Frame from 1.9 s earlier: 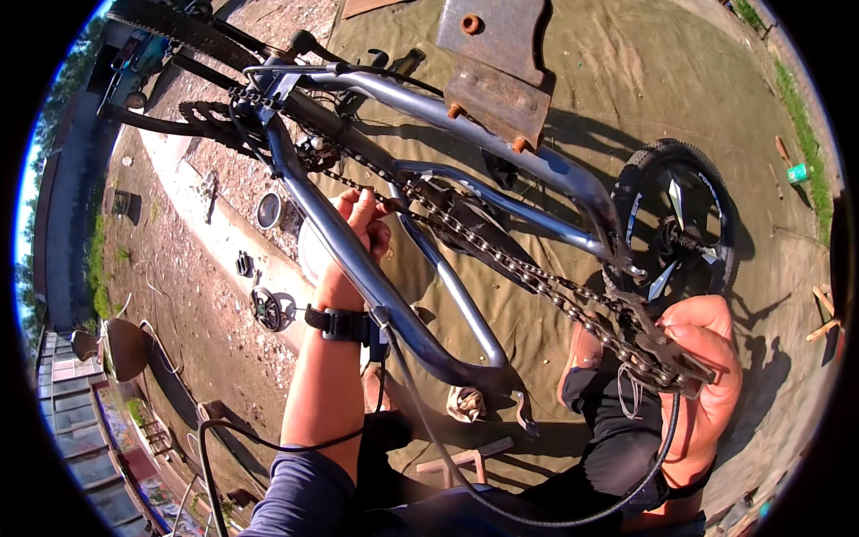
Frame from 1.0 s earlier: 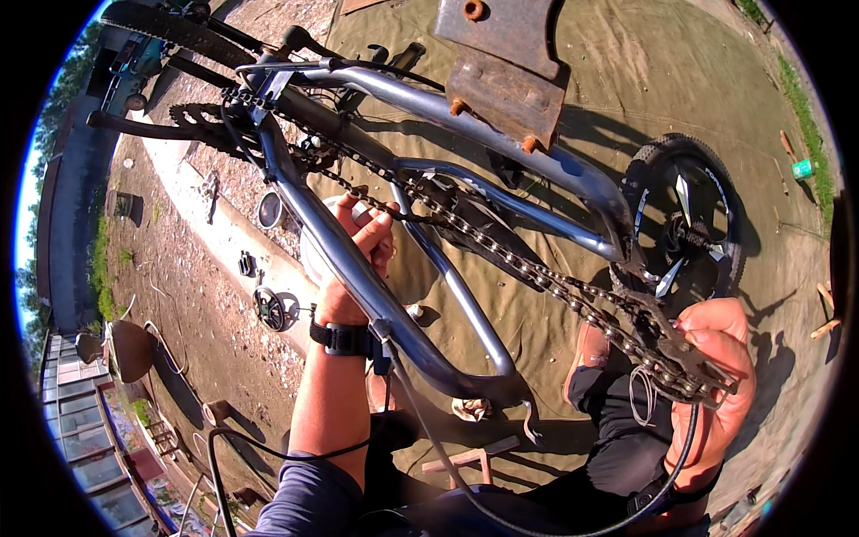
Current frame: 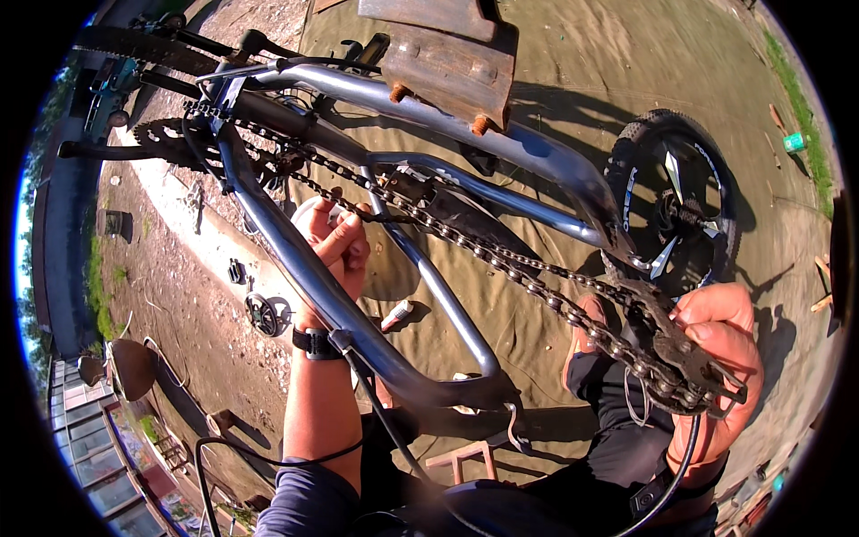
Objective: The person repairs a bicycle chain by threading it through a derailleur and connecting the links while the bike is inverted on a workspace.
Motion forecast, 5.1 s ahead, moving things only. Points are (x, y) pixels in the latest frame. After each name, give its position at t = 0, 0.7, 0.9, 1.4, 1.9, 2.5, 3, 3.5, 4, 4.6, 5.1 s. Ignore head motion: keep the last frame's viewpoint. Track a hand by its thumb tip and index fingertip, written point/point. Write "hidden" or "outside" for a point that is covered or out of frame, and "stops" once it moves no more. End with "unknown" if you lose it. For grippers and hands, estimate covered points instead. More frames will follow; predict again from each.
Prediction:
black rear derailleur: (678, 353) (674, 347) (673, 347) (665, 345) (665, 369) (691, 446) (689, 444) (690, 455) (675, 444) (666, 453) (657, 464)
bicycle chain: (483, 252) (489, 255) (482, 254) (467, 247) (468, 280) (466, 325) (470, 337) (445, 314) (434, 303) (431, 305) (440, 326)
left hand: (352, 219)/(336, 198) (349, 219)/(337, 200) (353, 217)/(341, 198) (360, 212)/(348, 203) (356, 234)/(349, 225) (425, 501)/(435, 485) (536, 530)/(544, 523) outside outside outside outside
right hand: (686, 416)/(689, 325) (694, 405)/(684, 326) (693, 393)/(694, 323) (676, 389)/(679, 336) (679, 417)/(691, 378) (681, 500)/(703, 480) (672, 506)/(687, 496) (671, 506)/(723, 478) (658, 508)/(720, 456) (671, 493)/(768, 311) (642, 502)/(734, 339)

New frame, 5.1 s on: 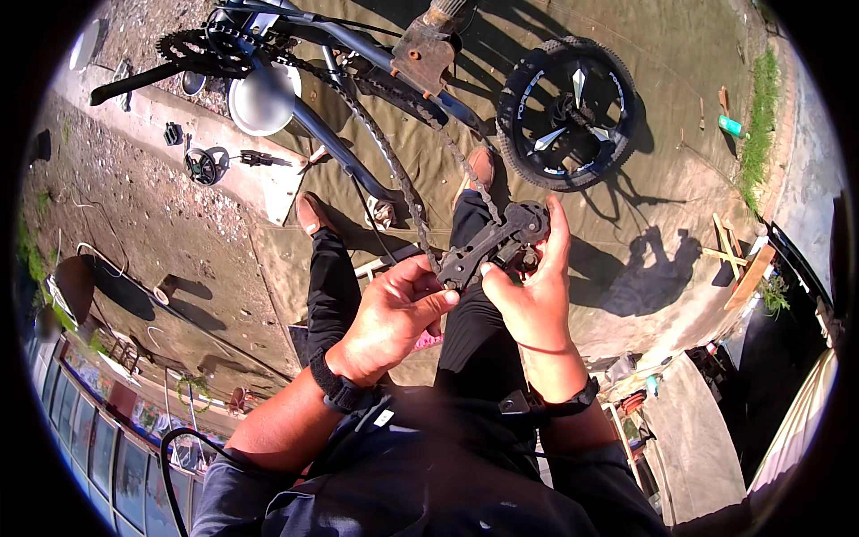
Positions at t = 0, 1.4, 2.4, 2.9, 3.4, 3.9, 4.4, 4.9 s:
black rear derailleur: (493, 246) (492, 252) (493, 256) (497, 257) (501, 257) (505, 258) stops
bicycle chain: (392, 164) (396, 164) (395, 159) (395, 156) (396, 152) (400, 153) (401, 151) (397, 146)
left hand: (457, 295)/(453, 282) (450, 289)/(441, 282) (451, 292)/(453, 273) (454, 292)/(456, 276) (458, 290)/(460, 277) (460, 291)/(466, 271) stops
right hand: (489, 268)/(548, 204) (546, 245)/(547, 209) (549, 251)/(549, 213) (554, 255)/(552, 220) (558, 257)/(553, 223) (561, 253)/(555, 223) stops

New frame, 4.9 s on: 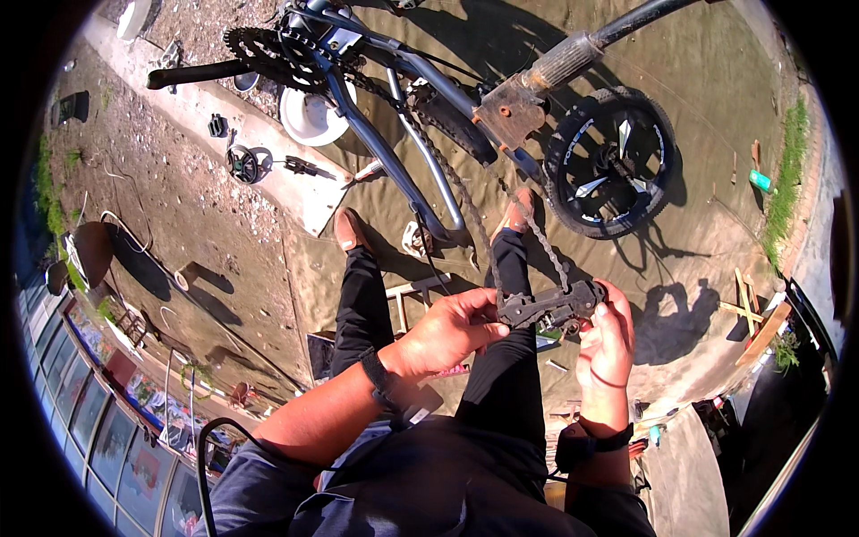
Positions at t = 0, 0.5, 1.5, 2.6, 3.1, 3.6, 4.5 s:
black rear derailleur: (552, 307) (548, 308) (549, 304) (534, 307) (544, 320) (542, 326) (570, 330)
bicycle chain: (458, 185) (449, 186) (426, 180) (462, 194) (472, 201) (473, 204) (517, 204)
left hand: (507, 331)/(512, 318) (505, 333)/(511, 311) (511, 333)/(512, 323) (532, 333)/(526, 314) (543, 346)/(532, 328) (540, 353)/(529, 331) (423, 310)/(426, 304)
right hand: (601, 307)/(597, 280) (599, 306)/(593, 284) (595, 296)/(588, 276) (532, 317)/(523, 289) (548, 341)/(535, 301) (539, 344)/(528, 307) (567, 343)/(571, 304)

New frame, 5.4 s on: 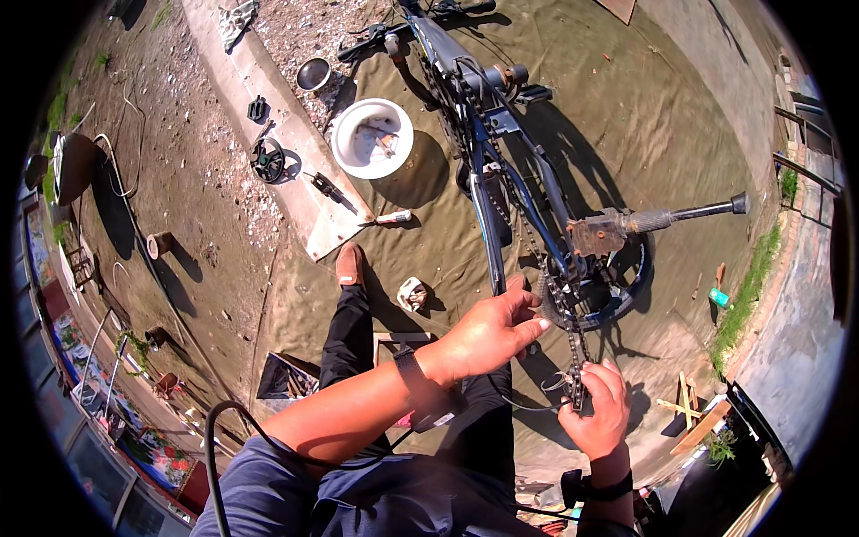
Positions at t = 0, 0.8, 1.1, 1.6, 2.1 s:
black rear derailleur: (576, 385) (562, 364) (554, 346) hidden hidden
bicycle chain: (560, 298) (548, 291) (538, 280) (519, 279) (529, 272)
left hand: (548, 323)/(541, 308) (571, 345)/(565, 349) (557, 328)/(553, 326) (541, 322)/(543, 312) (523, 321)/(513, 293)
right hand: (572, 401)/(585, 376) (559, 372)/(566, 343) (554, 348)/(562, 314) (526, 325)/(527, 302) (538, 304)/(536, 294)

